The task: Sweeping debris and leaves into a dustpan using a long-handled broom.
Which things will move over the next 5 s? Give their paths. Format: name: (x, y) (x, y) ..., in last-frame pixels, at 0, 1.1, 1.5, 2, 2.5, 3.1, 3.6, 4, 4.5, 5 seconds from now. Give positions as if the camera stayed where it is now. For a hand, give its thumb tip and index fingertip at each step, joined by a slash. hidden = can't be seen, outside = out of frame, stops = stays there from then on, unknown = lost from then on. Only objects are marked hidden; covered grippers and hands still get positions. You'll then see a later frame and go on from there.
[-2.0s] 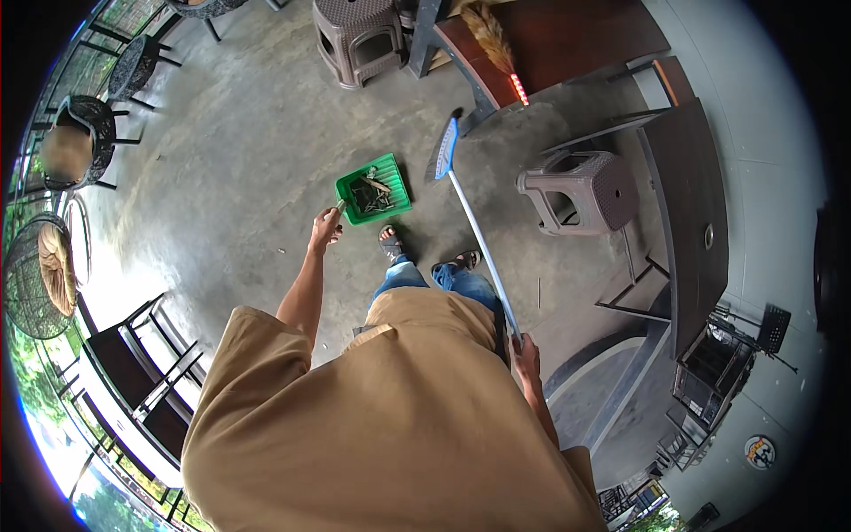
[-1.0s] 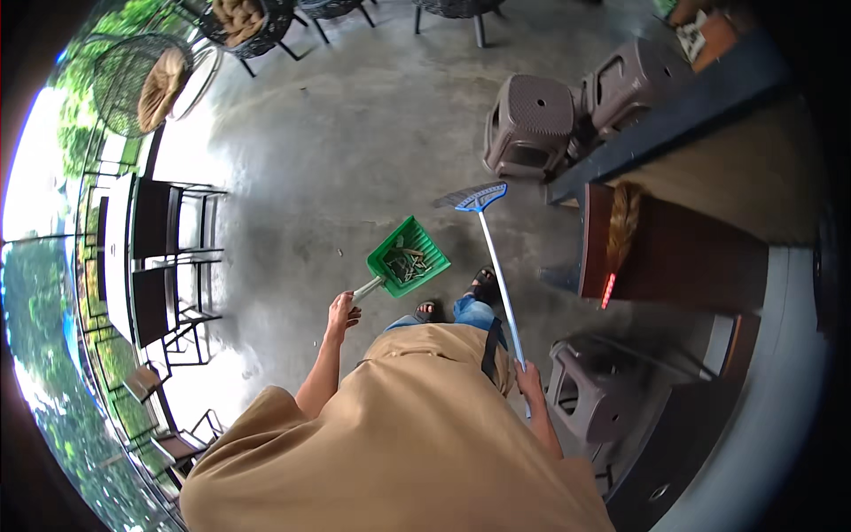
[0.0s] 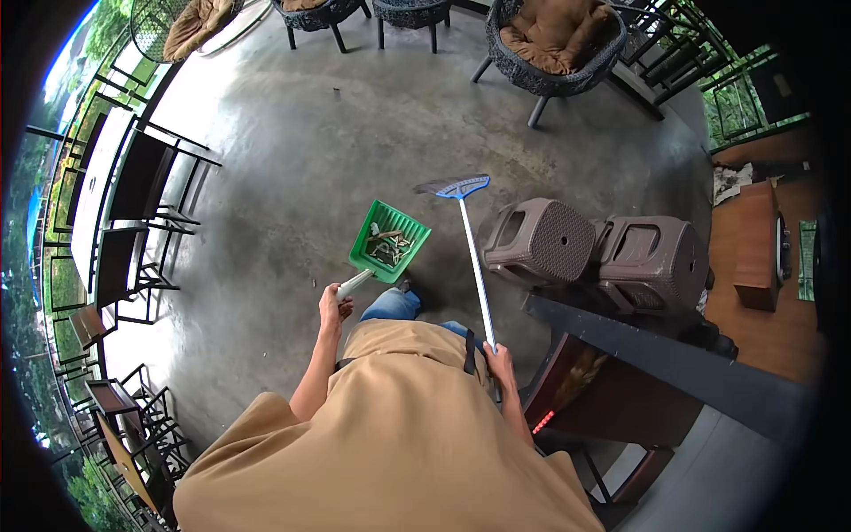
green long-handled dustpan: (388, 242) (404, 104) (400, 85) (367, 77) (352, 90) (360, 91) (360, 93) (357, 97) (349, 95) (347, 91)
blue broom with white handle: (472, 247) (505, 97) (480, 127) (458, 109) (435, 140) (481, 113) (412, 117) (451, 98) (385, 109) (419, 70)
left hand: (334, 287)/(341, 286) (351, 137)/(353, 143) (354, 107)/(357, 112) (335, 91)/(339, 97) (327, 98)/(329, 104) (353, 90)/(351, 98) (367, 92)/(363, 100) (370, 94)/(366, 102) (369, 92)/(363, 102) (335, 95)/(336, 101)
right hand: (486, 342)/(491, 354) (497, 114)/(489, 120) (481, 163)/(475, 180) (467, 143)/(460, 155) (440, 182)/(434, 197) (501, 138)/(512, 146) (443, 154)/(455, 163) (474, 130)/(485, 139) (435, 141)/(447, 148) (454, 100)/(458, 110)

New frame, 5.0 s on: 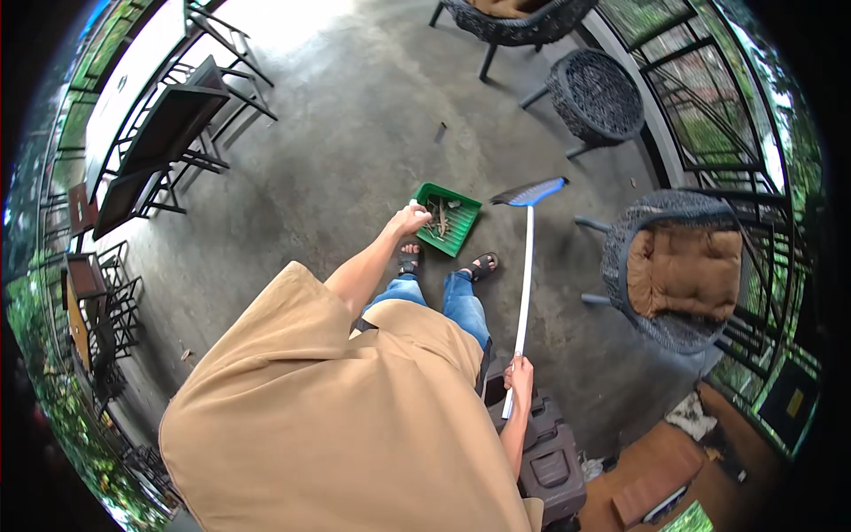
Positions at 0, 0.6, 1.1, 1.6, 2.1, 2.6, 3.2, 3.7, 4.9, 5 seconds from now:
green long-handled dustpan: (444, 218) (426, 188) (404, 141) (404, 99) (427, 124) (457, 134) (495, 126) (518, 128) (483, 70) (485, 79)
blue broom with white handle: (528, 270) (518, 159) (503, 142) (496, 198) (520, 176) (506, 226) (610, 203) (616, 192) (521, 193) (519, 200)
left hand: (428, 218)/(426, 214) (352, 252)/(356, 247) (311, 177)/(319, 179) (318, 130)/(324, 132) (328, 134)/(334, 136) (372, 123)/(376, 128) (401, 117)/(404, 122) (436, 100)/(432, 107) (423, 54)/(423, 59) (422, 57)/(424, 61)
right hand: (519, 353)/(513, 365) (530, 211)/(526, 225) (508, 187)/(504, 200) (491, 270)/(479, 281) (507, 227)/(496, 239) (460, 302)/(446, 310) (587, 228)/(574, 233) (607, 203)/(598, 203) (484, 224)/(468, 226) (484, 228)/(468, 231)

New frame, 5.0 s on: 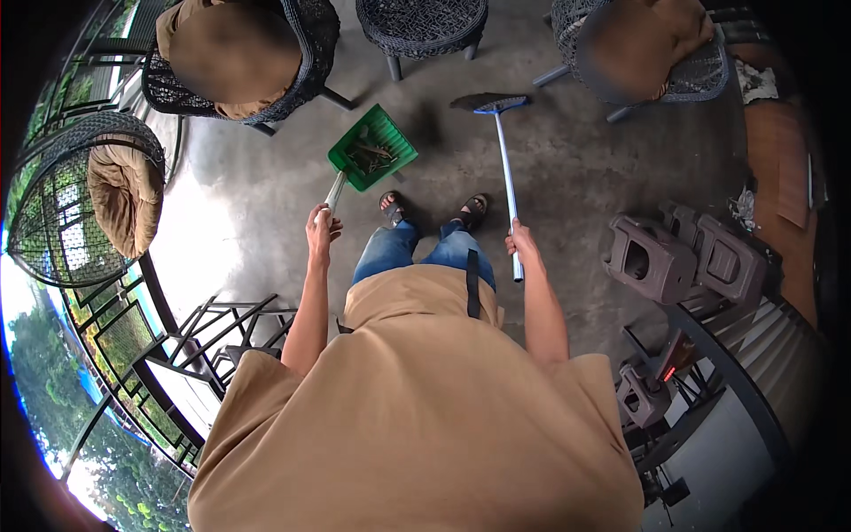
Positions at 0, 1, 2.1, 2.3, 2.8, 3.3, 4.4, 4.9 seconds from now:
green long-handled dustpan: (371, 150) (420, 135) (409, 131) (411, 131) (412, 131) (412, 130) (414, 135) (397, 153)
blue broom with white handle: (507, 168) (562, 172) (554, 149) (543, 155) (470, 169) (489, 152) (471, 172) (525, 168)
left hand: (327, 212)/(330, 206) (371, 160)/(373, 160) (390, 128)/(386, 131) (400, 128)/(394, 129) (403, 123)/(396, 125) (406, 126)/(398, 127) (393, 131)/(389, 133) (339, 199)/(345, 197)
right hand: (515, 218)/(510, 234) (586, 245)/(591, 253) (585, 217)/(593, 223) (567, 214)/(574, 219) (530, 243)/(539, 250) (534, 230)/(543, 235) (522, 251)/(528, 258) (548, 233)/(552, 247)

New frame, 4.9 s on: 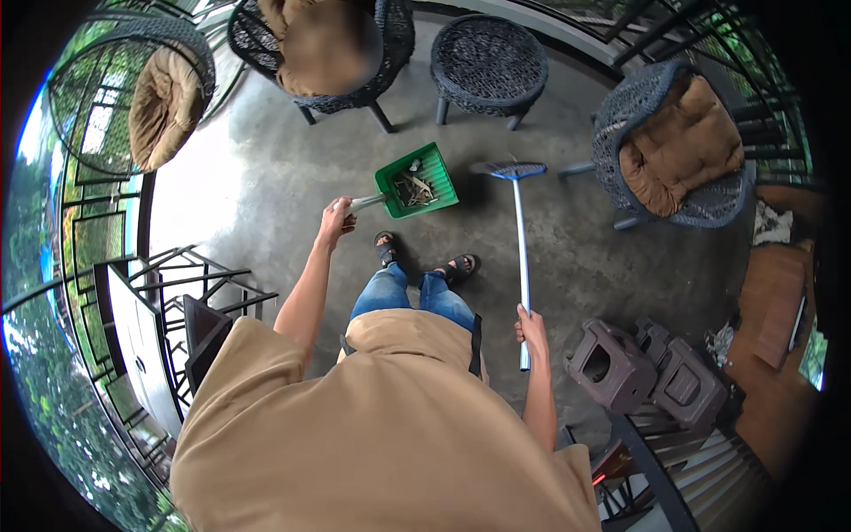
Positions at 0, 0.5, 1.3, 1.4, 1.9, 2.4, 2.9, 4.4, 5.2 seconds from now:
green long-handled dustpan: (414, 184) (327, 189) (225, 196) (219, 189) (211, 150) (231, 121) (220, 123) (231, 142) (254, 150)
blue broom with white handle: (521, 239) (454, 227) (315, 167) (313, 157) (319, 151) (331, 154) (314, 183) (299, 195) (307, 192)
left hand: (347, 201)/(352, 203) (275, 244)/(283, 242) (202, 258)/(210, 254) (195, 254)/(203, 248) (175, 213)/(184, 211) (172, 177)/(181, 177) (171, 168)/(179, 168) (188, 168)/(196, 169) (231, 158)/(237, 160)
right hand: (522, 305)/(521, 319) (468, 287)/(473, 299) (337, 196)/(338, 207) (331, 183)/(332, 194) (323, 179)/(326, 190) (332, 191)/(330, 206) (304, 246)/(299, 261) (290, 276)/(300, 292) (305, 243)/(313, 250)

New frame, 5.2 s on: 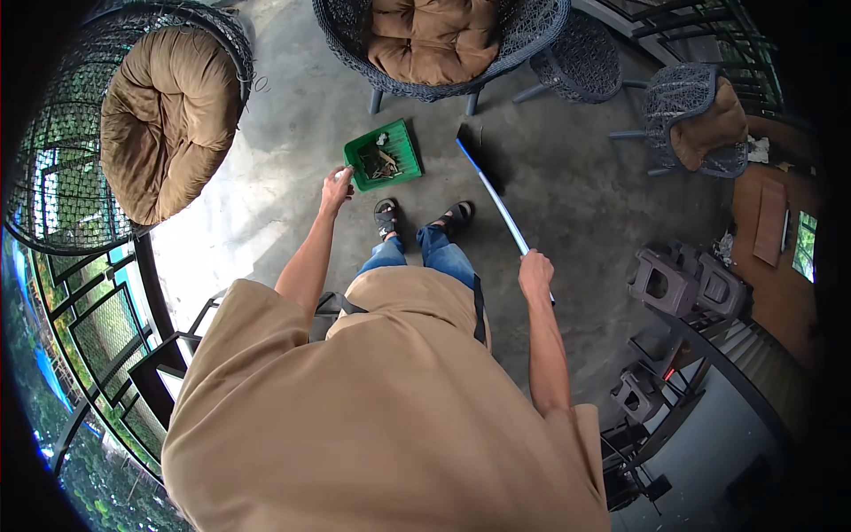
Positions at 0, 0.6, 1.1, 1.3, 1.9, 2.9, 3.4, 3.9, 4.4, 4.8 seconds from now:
blue broom with white handle: (497, 202) (503, 191) (485, 195) (452, 200) (454, 195) (445, 210) (461, 189) (446, 197) (444, 203) (472, 194)
left hand: (349, 171)/(348, 171) (373, 153)/(367, 154) (378, 154)/(371, 156) (377, 152)/(370, 154) (377, 154)/(370, 156) (373, 159)/(366, 159) (378, 159)/(370, 160) (377, 153)/(370, 156) (380, 150)/(372, 153) (354, 168)/(353, 169)
right hand: (523, 257)/(530, 261) (554, 265)/(561, 271) (517, 245)/(523, 248) (506, 262)/(516, 266) (498, 247)/(508, 251) (505, 284)/(514, 288) (502, 259)/(512, 264) (498, 269)/(507, 275) (489, 265)/(499, 270) (529, 281)/(538, 288)

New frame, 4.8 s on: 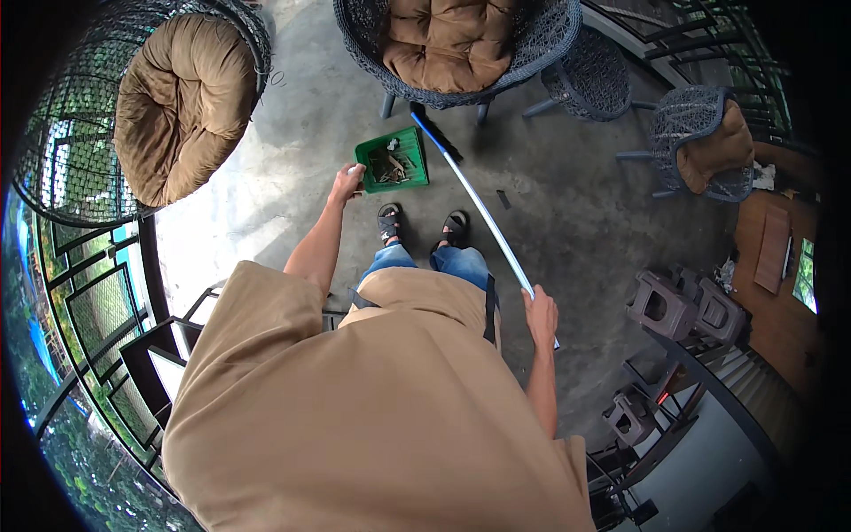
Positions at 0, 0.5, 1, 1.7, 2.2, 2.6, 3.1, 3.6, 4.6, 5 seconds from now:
green long-handled dustpan: (390, 161) (381, 185) (304, 227) (271, 188) (269, 150) (258, 143) (236, 161) (241, 167) (269, 162) (269, 164)
blue broom with white handle: (476, 201) (479, 206) (419, 198) (330, 84) (336, 13) (339, 71) (305, 168) (313, 206) (334, 199) (299, 204)
left hand: (363, 167)/(362, 168) (325, 245)/(329, 241) (282, 294)/(289, 289) (237, 287)/(244, 281) (212, 265)/(218, 260) (192, 239)/(199, 234) (179, 219)/(187, 214) (188, 205)/(196, 202) (247, 171)/(250, 169) (254, 161)/(256, 162)
right hand: (526, 291)/(535, 298) (542, 288)/(549, 293) (489, 260)/(499, 270) (358, 123)/(359, 135) (342, 33)/(338, 40) (343, 121)/(342, 129) (301, 237)/(299, 244) (312, 274)/(313, 282) (345, 269)/(353, 271) (325, 287)/(335, 288)

